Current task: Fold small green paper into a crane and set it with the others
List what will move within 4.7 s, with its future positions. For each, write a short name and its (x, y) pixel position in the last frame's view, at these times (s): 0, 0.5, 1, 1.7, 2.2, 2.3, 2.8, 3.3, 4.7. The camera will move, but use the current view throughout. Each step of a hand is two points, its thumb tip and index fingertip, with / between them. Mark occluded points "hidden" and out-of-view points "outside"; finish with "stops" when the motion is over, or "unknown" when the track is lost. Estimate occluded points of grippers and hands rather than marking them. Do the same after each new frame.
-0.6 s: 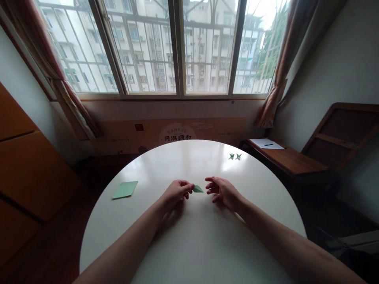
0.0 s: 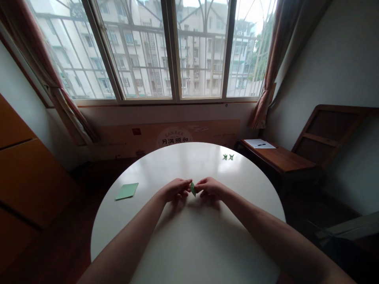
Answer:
green folded origami paper: (193, 189) (196, 179) (196, 180) (194, 176) (197, 176) (197, 176) (198, 178) stops
left hand: (193, 181)/(193, 189) (198, 182)/(196, 186) (196, 180)/(196, 185) (189, 178)/(190, 181) (194, 182)/(194, 182) (194, 182)/(195, 183) (195, 181)/(197, 178) (195, 181)/(196, 179) (198, 181)/(196, 185)
right hand: (193, 190)/(195, 191) (195, 178)/(195, 184) (195, 180)/(195, 185) (196, 178)/(198, 182) (196, 181)/(192, 182) (196, 181)/(192, 182) (197, 180)/(194, 183) stops

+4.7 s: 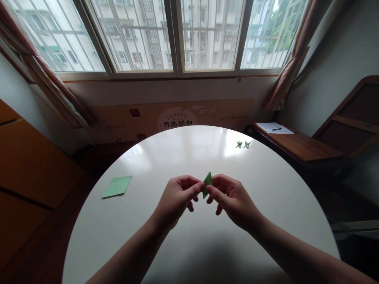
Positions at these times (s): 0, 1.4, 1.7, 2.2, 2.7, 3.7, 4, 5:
left hand: (209, 186)/(205, 190) (210, 192)/(205, 187) (210, 192)/(201, 189) (204, 190)/(207, 188) (203, 191)/(208, 192) (211, 193)/(210, 199) (206, 186)/(206, 191) (207, 194)/(207, 202)
right hand: (206, 188)/(203, 188) (204, 193)/(206, 198) (206, 191)/(203, 195) (208, 190)/(203, 193) (207, 193)/(203, 194) (209, 190)/(208, 194) stops

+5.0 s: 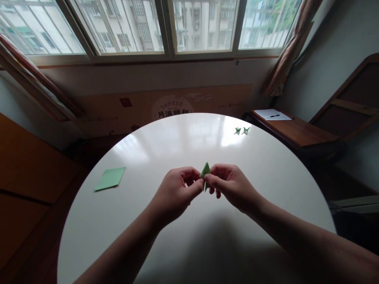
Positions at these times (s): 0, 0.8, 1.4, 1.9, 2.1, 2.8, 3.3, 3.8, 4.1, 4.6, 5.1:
left hand: (204, 181)/(204, 190) (200, 171)/(199, 175) (203, 175)/(202, 178) (205, 179)/(206, 180) (204, 176)/(206, 180) (206, 180)/(206, 180) (208, 178)/(206, 181) (208, 177)/(211, 179) (205, 174)/(211, 177) (205, 178)/(208, 182) (205, 180)/(209, 185)
right hand: (203, 180)/(206, 184) (201, 176)/(199, 176) (203, 176)/(201, 176) (202, 186)/(205, 175) (202, 186)/(203, 178) (208, 180)/(205, 177) (207, 183)/(206, 176) stops

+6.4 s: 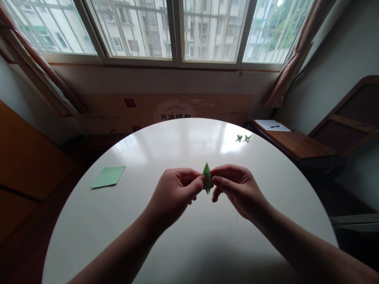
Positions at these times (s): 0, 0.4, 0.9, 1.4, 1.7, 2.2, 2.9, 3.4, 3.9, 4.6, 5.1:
left hand: (208, 181)/(210, 186) (207, 182)/(209, 191) (208, 182)/(213, 187) (210, 183)/(211, 184) (211, 183)/(209, 187) (208, 182)/(208, 181) (213, 182)/(213, 183) (212, 180)/(209, 184) (211, 180)/(211, 185) (210, 180)/(211, 181) (203, 175)/(204, 179)
right hand: (212, 181)/(210, 176) (211, 181)/(210, 176) (209, 185)/(213, 175) (212, 177)/(208, 171) (208, 179)/(209, 184) (210, 178)/(214, 185) (211, 179)/(216, 185) (210, 179)/(208, 181) (203, 188)/(207, 189) (209, 179)/(211, 185) (207, 180)/(203, 181)

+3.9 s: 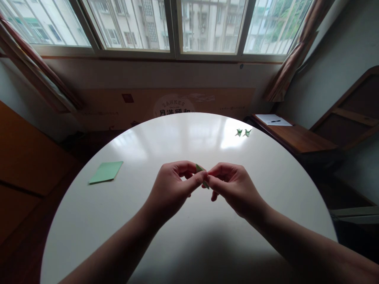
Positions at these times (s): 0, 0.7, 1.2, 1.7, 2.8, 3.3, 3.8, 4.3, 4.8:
green folded origami paper: (202, 175) (206, 172) (197, 170) (202, 172) (206, 171) (207, 170) (205, 168) (213, 165) (214, 167)
left hand: (207, 174)/(208, 179) (207, 174)/(208, 175) (199, 169)/(201, 173) (203, 173)/(205, 178) (208, 173)/(202, 165) (207, 172)/(198, 173) (204, 171)/(202, 173) (204, 178)/(212, 180) (208, 182)/(216, 186)
right hand: (199, 182)/(204, 183) (205, 173)/(208, 179) (204, 174)/(200, 175) (201, 181)/(203, 182) (203, 170)/(196, 178) (207, 168)/(206, 176) (205, 174)/(202, 171) (209, 171)/(207, 173) (210, 171)/(208, 176)

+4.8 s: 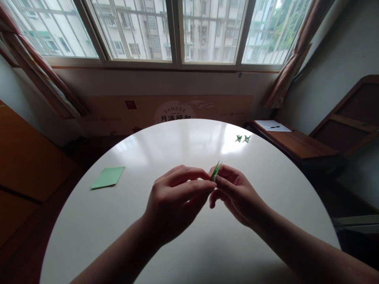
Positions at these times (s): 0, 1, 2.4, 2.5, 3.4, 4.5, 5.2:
green folded origami paper: (216, 173) (211, 179) (208, 180) (208, 180) (210, 175) (205, 183) (210, 175)
left hand: (210, 187)/(217, 191) (213, 184)/(209, 182) (208, 181)/(208, 183) (208, 180)/(208, 183) (211, 182)/(210, 185) (204, 178)/(205, 183) (206, 184)/(209, 187)
right hand: (212, 177)/(209, 182) (207, 184)/(208, 185) (206, 188)/(205, 185) (206, 187)/(205, 183) (207, 180)/(210, 182) (202, 187)/(199, 186) (206, 181)/(206, 184)

